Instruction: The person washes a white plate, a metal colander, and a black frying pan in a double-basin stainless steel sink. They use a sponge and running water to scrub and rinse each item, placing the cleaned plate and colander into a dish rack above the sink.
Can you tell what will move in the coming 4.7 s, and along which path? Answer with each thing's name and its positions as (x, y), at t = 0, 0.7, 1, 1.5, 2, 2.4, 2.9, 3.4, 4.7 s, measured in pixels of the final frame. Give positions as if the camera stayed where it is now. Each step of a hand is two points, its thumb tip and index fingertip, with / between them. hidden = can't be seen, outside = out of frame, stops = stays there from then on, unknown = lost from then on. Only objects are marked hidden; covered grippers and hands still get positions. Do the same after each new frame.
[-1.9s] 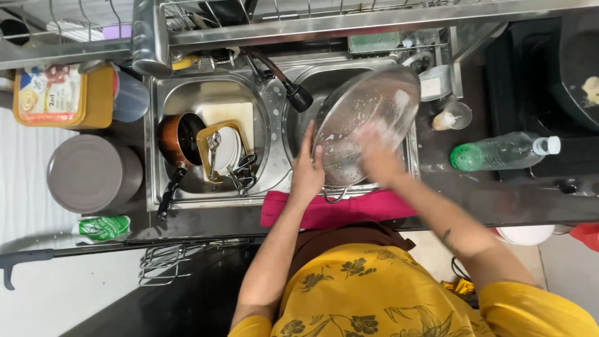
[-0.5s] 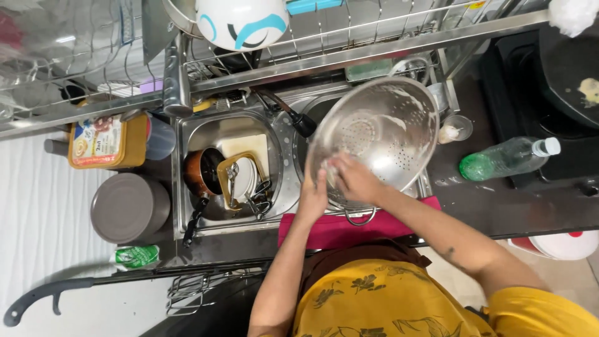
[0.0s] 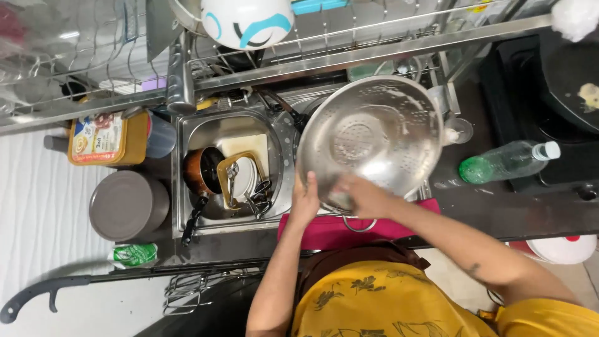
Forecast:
metal colander: (370, 145) (372, 165) (365, 160) (375, 134) (390, 148) (376, 180) (364, 189) (346, 177) (358, 153)
dish sponge: (339, 198) (317, 173) (325, 182) (339, 199) (428, 209) (421, 165) (367, 156) (397, 133) hidden
left hand: (315, 169)/(304, 156) (312, 173)/(304, 155) (312, 178)/(302, 159) (320, 159)/(308, 134) (322, 153)/(312, 146) (321, 151)/(309, 159) (333, 163)/(326, 176) (264, 170)/(287, 184) (281, 166)/(304, 174)
right hand: (353, 199)/(339, 184) (324, 182)/(317, 182) (369, 114)/(366, 105) (337, 210)/(333, 191) (432, 212)/(419, 198) (418, 171)/(421, 169) (373, 163)/(366, 155) (400, 142)/(392, 136) (416, 155)/(413, 150)

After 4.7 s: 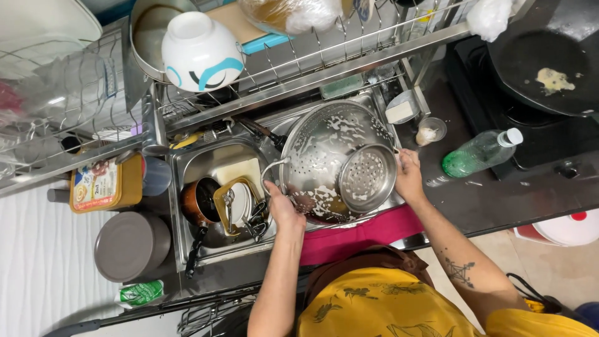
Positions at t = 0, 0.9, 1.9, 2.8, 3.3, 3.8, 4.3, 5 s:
metal colander: (337, 164) (333, 152) (345, 167) (340, 173) (337, 153) (327, 177) (339, 186) (330, 149)
dish sponge: hidden hidden (337, 175) hidden hidden (320, 187) (353, 141) (366, 176)
left hand: (265, 186)/(288, 191) (264, 187)/(288, 188) (327, 169)/(344, 181) (330, 180)/(340, 191) (292, 181)/(307, 185) (293, 185)/(304, 201) (303, 190)/(317, 202) (333, 165)/(332, 168)
right hand: (395, 157)/(391, 153) (390, 165)/(385, 160) (337, 169)/(333, 167) (349, 164)/(343, 142) (388, 154)/(390, 134) (326, 189)/(315, 190) (356, 136)/(343, 135) (362, 181)/(364, 175)

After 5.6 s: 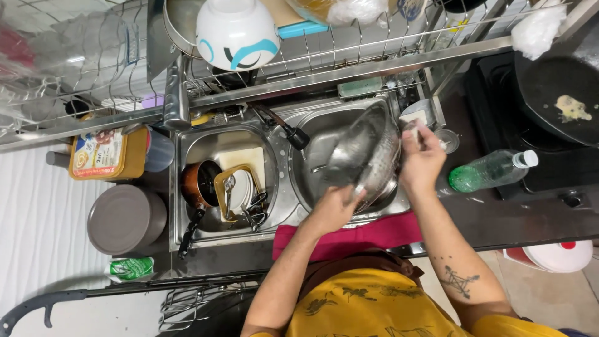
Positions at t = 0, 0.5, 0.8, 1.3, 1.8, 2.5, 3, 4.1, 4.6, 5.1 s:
metal colander: (369, 156) (345, 155) (347, 163) (345, 161) (342, 163) (347, 198) (354, 182) (295, 213) (250, 208) (214, 185)
dish sponge: (414, 129) (379, 183) (392, 155) (378, 174) (375, 179) (348, 159) hidden (363, 179) (270, 261) (356, 199)
left hand: (362, 200)/(356, 208) (316, 166)/(323, 164) (320, 177)/(329, 179) (302, 171)/(306, 170) (302, 171)/(306, 172) (338, 191)/(333, 202) (298, 199)/(294, 205) (232, 226)/(238, 212) (187, 233)/(193, 221) (172, 216)/(169, 207)
right hand: (407, 131)/(419, 121) (378, 184)/(376, 180) (387, 164)/(388, 163) (370, 170)/(371, 171) (370, 179)/(370, 175) (340, 156)/(346, 162) (391, 136)/(382, 142) (352, 176)/(354, 173) (261, 267)/(263, 257) (347, 198)/(353, 196)

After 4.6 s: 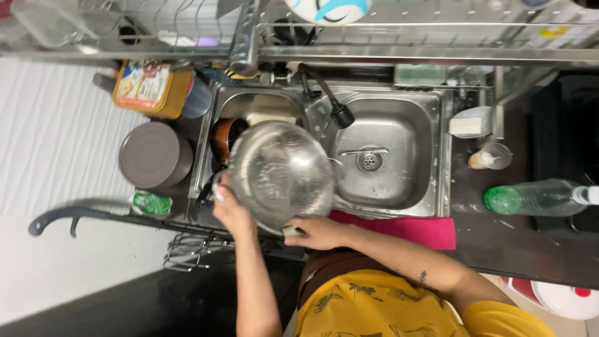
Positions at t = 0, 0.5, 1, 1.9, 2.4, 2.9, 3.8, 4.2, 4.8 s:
metal colander: (281, 176) (250, 144) (255, 142) stops
dish sponge: (292, 231) (385, 192) (379, 171) (372, 155) hidden hidden (418, 161) (381, 179) (398, 167)
metal tongs: (363, 151) (363, 151) (363, 151) (363, 151) (345, 142) (349, 143) (389, 182) (379, 166) (376, 184)
left hand: (220, 185)/(226, 174) (207, 164)/(204, 155) (218, 167)/(213, 165) (334, 171)/(319, 164) (352, 138)/(356, 141) (356, 145)/(361, 150) (373, 194)/(365, 207) (369, 178)/(362, 176) (372, 199)/(360, 197)
right hand: (283, 235)/(284, 226) (377, 189)/(382, 189) (374, 156)/(374, 165) (373, 144)/(366, 150) (412, 82)/(412, 90) (428, 76)/(428, 76) (441, 149)/(421, 154) (400, 167)/(384, 162) (403, 164)/(416, 156)

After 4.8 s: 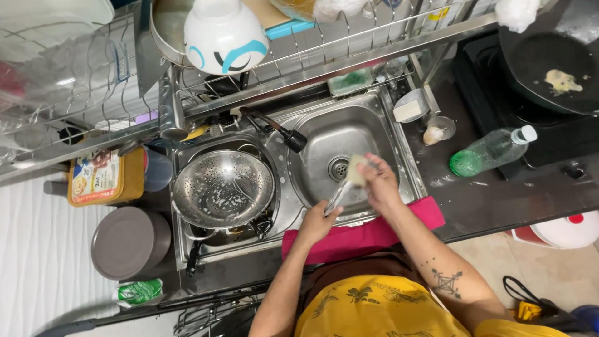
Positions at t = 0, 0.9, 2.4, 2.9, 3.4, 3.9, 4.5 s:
dish sponge: (357, 169) (334, 195) hidden (313, 184) (352, 192) (369, 184) (355, 211)
metal tongs: (341, 192) (324, 197) hidden (305, 193) (238, 192) (244, 191) (244, 191)
left hand: (343, 207)/(334, 208) (339, 216)/(335, 221) (310, 188)/(302, 181) (317, 201)/(327, 201) (258, 210)/(256, 206) (300, 198)/(302, 193) (345, 201)/(347, 195)
right hand: (359, 165)/(368, 154) (324, 191)/(325, 197) (331, 181)/(322, 192) (326, 176)/(313, 183) (344, 191)/(348, 188) (368, 191)/(360, 183) outside

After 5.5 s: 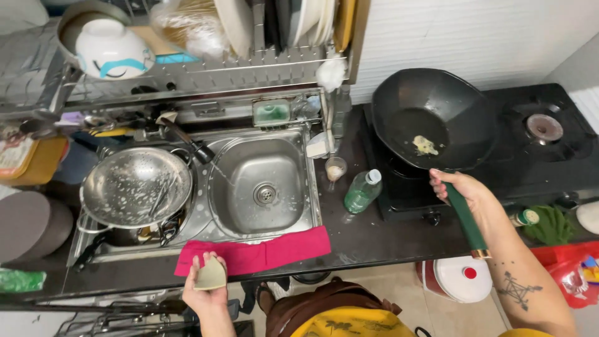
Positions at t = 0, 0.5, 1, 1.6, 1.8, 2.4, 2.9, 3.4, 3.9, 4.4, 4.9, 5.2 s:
dish sponge: (211, 274) (194, 262) (199, 218) (186, 159) hidden hidden hidden (186, 184) hidden hidden hidden hidden
black frying pan with green handle: (433, 120) (478, 151) (419, 218) (250, 205) (244, 192) (244, 184) (245, 183) (245, 181) (237, 177) (226, 176) (223, 178) (222, 173)
left hand: (196, 266)/(196, 259) (181, 251)/(180, 245) (194, 209)/(187, 198) (183, 171)/(182, 153) (184, 166)/(186, 146) (192, 170)/(189, 147) (189, 171)/(190, 153) (189, 184)/(193, 169) (185, 228)/(182, 223) (185, 243)/(181, 238) stops
right hand: (431, 172)/(437, 176) (500, 228)/(502, 239) (486, 307)/(491, 322) (249, 255)/(259, 263) (239, 234)/(245, 239) (227, 214)/(230, 218) (222, 215)/(224, 222) (221, 210)/(231, 222) (219, 204)/(219, 209) (221, 204)/(228, 207) (234, 203)/(240, 184) (228, 186)/(231, 169)

